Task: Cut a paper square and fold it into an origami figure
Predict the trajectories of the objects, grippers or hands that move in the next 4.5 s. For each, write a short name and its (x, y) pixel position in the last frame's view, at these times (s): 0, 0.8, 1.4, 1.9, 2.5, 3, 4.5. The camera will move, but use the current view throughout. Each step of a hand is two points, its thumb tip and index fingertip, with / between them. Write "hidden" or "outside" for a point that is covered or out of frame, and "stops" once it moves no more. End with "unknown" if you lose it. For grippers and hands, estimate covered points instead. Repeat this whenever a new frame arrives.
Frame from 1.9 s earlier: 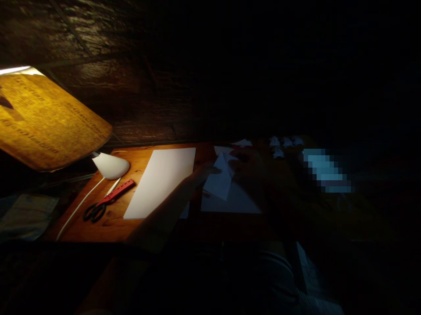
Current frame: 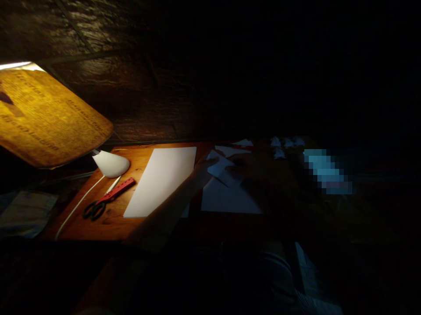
folded white origami paper: (223, 170) (227, 168) (227, 172) (223, 182) (226, 175) (231, 177) (226, 175)
left hand: (218, 158)/(219, 155) (216, 151)/(228, 154) (225, 164)/(228, 157) (231, 167)/(225, 162) (207, 148)/(221, 156) (224, 160)/(225, 161) (225, 165)/(220, 157)
right hand: (227, 168)/(226, 166) (232, 159)/(233, 163) (229, 163)/(230, 167) (222, 178)/(223, 174) (228, 167)/(229, 169) (226, 164)/(229, 168) (227, 162)/(229, 168)

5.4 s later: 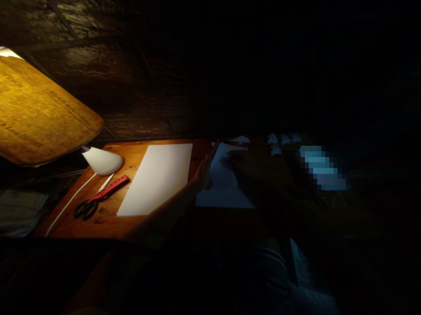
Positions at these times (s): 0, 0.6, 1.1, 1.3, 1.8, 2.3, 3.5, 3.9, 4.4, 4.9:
left hand: (215, 153)/(221, 147) (220, 162)/(218, 157) (220, 161)/(220, 156) (222, 163)/(223, 155) (218, 172)/(228, 150) (220, 156)/(220, 157) (224, 169)/(224, 157) (220, 158)/(220, 154) (218, 158)/(217, 151) (218, 159)/(215, 150)
right hand: (223, 161)/(230, 165) (226, 155)/(229, 164) (225, 156)/(227, 151) (224, 157)/(223, 158) (219, 162)/(222, 166) (225, 160)/(228, 161) (220, 161)/(221, 162) (225, 158)/(225, 161) (228, 161)/(228, 157) (224, 162)/(226, 162)

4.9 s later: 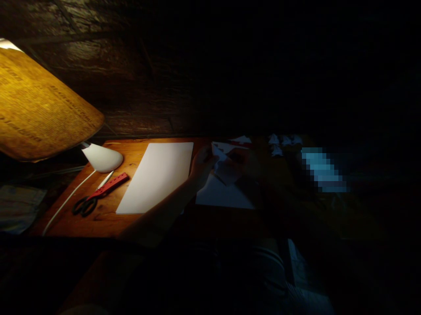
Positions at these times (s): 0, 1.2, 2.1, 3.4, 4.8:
left hand: (218, 158)/(215, 149) (224, 158)/(219, 163) (224, 159)/(220, 163) (223, 159)/(218, 163) (217, 158)/(215, 165)
right hand: (225, 162)/(227, 161) (226, 157)/(234, 163) (229, 153)/(235, 160) (228, 154)/(235, 161) (233, 151)/(238, 156)

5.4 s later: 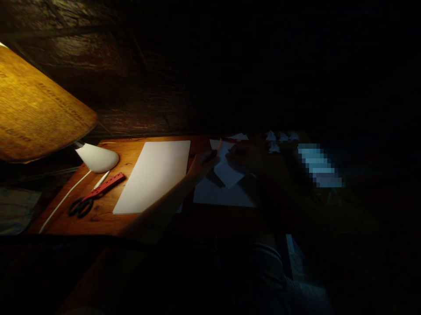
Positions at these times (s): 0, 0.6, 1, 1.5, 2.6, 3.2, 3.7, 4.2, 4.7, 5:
folded white origami paper: (226, 167) (222, 171) (222, 172) (222, 173) (219, 176) (219, 175) (219, 175) (218, 175) (222, 169) (222, 169)
left hand: (221, 159)/(215, 163) (216, 153)/(211, 160) (216, 152)/(209, 161) (213, 152)/(208, 159) (216, 151)/(210, 163) (216, 150)/(208, 164) (215, 150)/(207, 164) (215, 151)/(209, 163) stops
right hand: (226, 155)/(230, 159) (221, 162)/(223, 164) (220, 162)/(222, 165) (221, 162)/(222, 166) (220, 164)/(223, 168) (219, 162)/(225, 167) (219, 160)/(223, 167) (220, 164)/(226, 168) (223, 157)/(230, 163) (223, 156)/(229, 163)

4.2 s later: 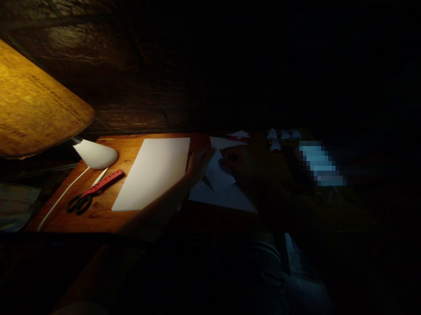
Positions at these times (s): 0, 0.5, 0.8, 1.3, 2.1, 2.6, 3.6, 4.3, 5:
left hand: (215, 149)/(209, 161) (217, 149)/(209, 160) (217, 150)/(210, 160) (221, 156)/(213, 163) (223, 161)/(216, 166) (222, 161)/(215, 166) (220, 161)/(215, 164) stops
right hand: (220, 161)/(226, 166) (223, 155)/(230, 160) (223, 153)/(229, 160) (220, 153)/(235, 158) (222, 150)/(233, 157) (226, 146)/(236, 154) (221, 157)/(222, 158) (226, 151)/(228, 156) (220, 150)/(229, 158)

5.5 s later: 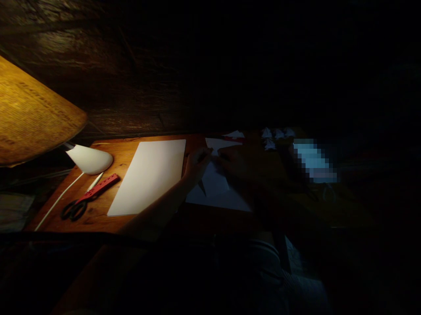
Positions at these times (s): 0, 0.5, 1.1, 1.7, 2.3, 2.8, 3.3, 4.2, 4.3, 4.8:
folded white origami paper: (215, 178) (220, 173) (224, 167) (226, 169) (221, 173) (218, 174) (217, 173) (220, 166) (221, 166) (217, 167)
right hand: (211, 156)/(221, 162) (217, 148)/(225, 157) (226, 139)/(235, 151) (224, 142)/(233, 152) (215, 157)/(218, 158) (217, 151)/(226, 156) (223, 147)/(227, 152) (222, 147)/(227, 149) (223, 146)/(227, 147) (230, 139)/(234, 146)

